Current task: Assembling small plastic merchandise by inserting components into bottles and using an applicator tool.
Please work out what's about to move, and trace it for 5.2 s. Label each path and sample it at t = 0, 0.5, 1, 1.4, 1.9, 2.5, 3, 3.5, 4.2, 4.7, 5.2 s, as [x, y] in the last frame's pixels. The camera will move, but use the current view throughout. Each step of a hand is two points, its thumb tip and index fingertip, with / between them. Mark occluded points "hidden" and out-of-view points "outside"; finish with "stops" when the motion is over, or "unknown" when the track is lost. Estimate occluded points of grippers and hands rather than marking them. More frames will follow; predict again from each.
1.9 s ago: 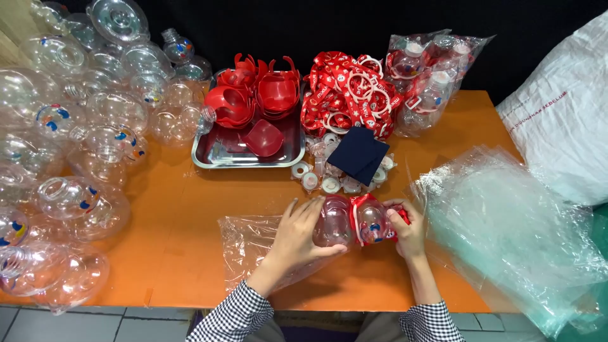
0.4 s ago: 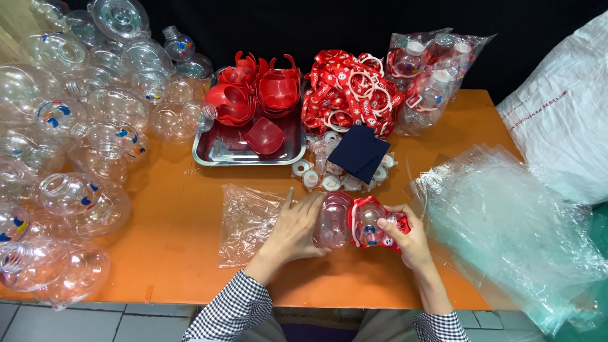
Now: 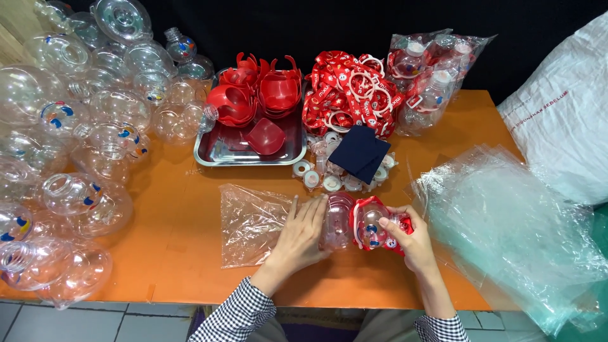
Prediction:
clear character bottle with red holder and lanyard: [357, 222] [358, 222] [357, 222] [353, 224] [355, 212] [349, 218] [348, 218] [347, 217] [340, 218] [344, 218] [346, 216]
clear plastic bag: [273, 225] [273, 215] [272, 217] [271, 215] [263, 189] [264, 191] [265, 193] [264, 182] [260, 184] [264, 180] [267, 174]
left hand: [330, 252]/[326, 198] [325, 251]/[330, 193] [325, 255]/[333, 194] [326, 258]/[341, 199] [327, 259]/[324, 260] [320, 225]/[316, 217] [317, 231]/[330, 221] [309, 231]/[323, 218] [333, 241]/[340, 230] [322, 245]/[310, 244] [326, 240]/[320, 237]
right hand: [378, 220]/[385, 211] [378, 231]/[389, 212] [375, 227]/[383, 210] [372, 223]/[380, 208] [385, 208]/[384, 203] [379, 218]/[378, 215] [380, 224]/[381, 218] [381, 226]/[381, 222] [371, 229]/[371, 225] [381, 226]/[380, 225] [384, 222]/[381, 224]

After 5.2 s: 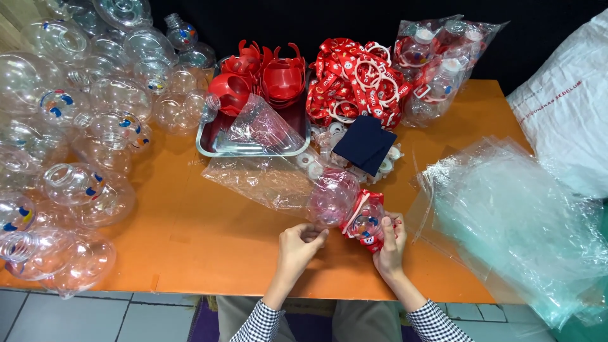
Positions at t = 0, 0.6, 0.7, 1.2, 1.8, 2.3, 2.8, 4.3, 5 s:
clear character bottle with red holder and lanyard: [350, 209] [350, 209] [351, 209] [352, 208] [352, 216] [353, 220] [354, 216] [353, 214] [340, 220]
clear plastic bag: [270, 166] [271, 169] [272, 168] [274, 167] [268, 194] [278, 202] [274, 194] [276, 194] [258, 183]
left hand: [329, 233]/[323, 230] [325, 233]/[325, 234] [325, 231]/[326, 233] [327, 231]/[324, 235] [319, 258]/[337, 201] [324, 248]/[345, 193] [329, 256]/[343, 188] [332, 239]/[353, 198] [323, 231]/[309, 208]
right hand: [389, 216]/[385, 218] [390, 216]/[386, 216] [390, 216]/[386, 216] [387, 219]/[387, 217] [385, 216]/[385, 216] [383, 206]/[382, 207] [385, 203]/[383, 204] [383, 203]/[382, 207] [376, 217]/[375, 221]

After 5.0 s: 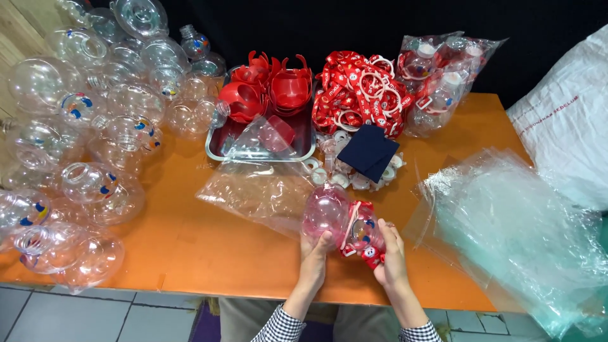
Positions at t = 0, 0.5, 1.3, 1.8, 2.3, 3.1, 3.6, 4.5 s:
clear plastic bag: [267, 185] [274, 187] [280, 203] [293, 213] [292, 216] [306, 212] [314, 209] [318, 205]
left hand: [329, 233]/[314, 211] [331, 232]/[332, 209] [331, 234]/[309, 212] [342, 238]/[329, 214] [336, 239]/[322, 221] [347, 203]/[335, 177] [359, 202]/[357, 199] [325, 231]/[315, 231]
right hand: [380, 222]/[379, 226] [381, 225]/[378, 228] [380, 235]/[377, 237] [376, 232]/[372, 236] [371, 233]/[368, 236] [385, 226]/[380, 220] [387, 229]/[384, 221] [390, 225]/[386, 226]

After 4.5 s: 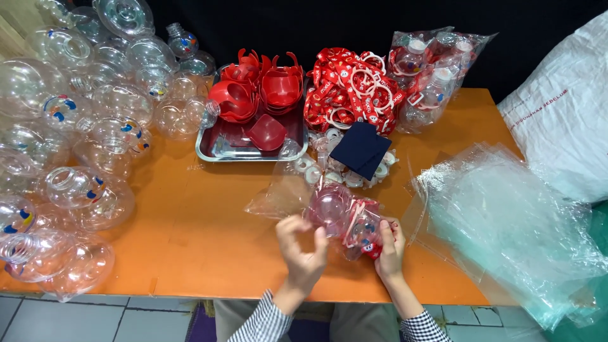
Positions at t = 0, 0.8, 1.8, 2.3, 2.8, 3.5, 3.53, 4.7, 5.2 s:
clear character bottle with red holder and lanyard: [346, 219] [342, 221] [325, 217] [327, 218] [340, 216] [338, 229] [338, 229] [332, 220] [321, 220]
clear plastic bag: [312, 203] [311, 209] [304, 207] [309, 209] [324, 212] [325, 225] [325, 224] [325, 219] [319, 220]
left hand: [318, 230]/[308, 230] [331, 232]/[314, 210] [342, 237]/[320, 217] [352, 243]/[344, 223] [302, 228]/[292, 208] [359, 211]/[347, 214] [360, 212]/[347, 214] [327, 225]/[313, 206] [345, 250]/[326, 222]
right hand: [384, 223]/[380, 224] [380, 220]/[375, 218] [349, 239]/[351, 213] [353, 233]/[347, 216] [373, 225]/[370, 208] [361, 242]/[361, 217] [361, 242]/[361, 218] [360, 243]/[361, 220] [352, 244]/[352, 220]

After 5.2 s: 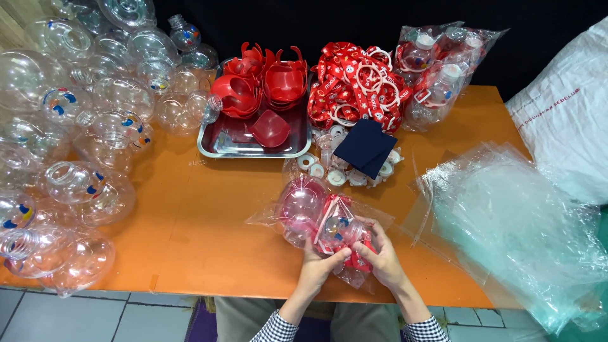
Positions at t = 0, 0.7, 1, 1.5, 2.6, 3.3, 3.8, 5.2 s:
clear character bottle with red holder and lanyard: [323, 219] [332, 216] [337, 215] [347, 227] [342, 204] [333, 201] [335, 199] [334, 204]
clear plastic bag: [321, 219] [332, 219] [337, 219] [349, 228] [344, 197] [334, 195] stops
left hand: [347, 250]/[328, 221] [296, 220]/[300, 202] [297, 221]/[297, 203] [302, 219]/[293, 188] [344, 233]/[332, 173] [343, 229]/[311, 168] [339, 229]/[312, 177] [338, 228]/[307, 166]
right hand: [355, 244]/[355, 220] [364, 241]/[365, 216] [365, 243]/[366, 210] [382, 244]/[374, 208] [360, 205]/[339, 180] [341, 199]/[311, 173] [344, 156]/[337, 146] [310, 167]/[317, 179]

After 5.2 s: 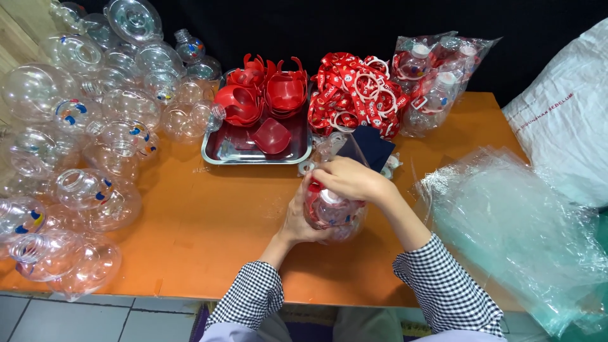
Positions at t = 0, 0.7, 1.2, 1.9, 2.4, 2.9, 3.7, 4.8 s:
clear character bottle with red holder and lanyard: [334, 208] [335, 208] [335, 207] [334, 208] [335, 210] [333, 209] [329, 205] [324, 198]
left hand: [339, 232]/[308, 171] [341, 234]/[315, 175] [336, 232]/[307, 177] [339, 233]/[306, 172] [334, 235]/[315, 181] [332, 234]/[313, 181] [325, 230]/[301, 175] [325, 221]/[300, 166]
right hand: [312, 172]/[318, 184] [295, 183]/[320, 205] [304, 182]/[336, 192] [300, 193]/[335, 188] [301, 210]/[309, 206] [311, 178]/[314, 181] [330, 165]/[330, 159] [361, 181]/[357, 166]

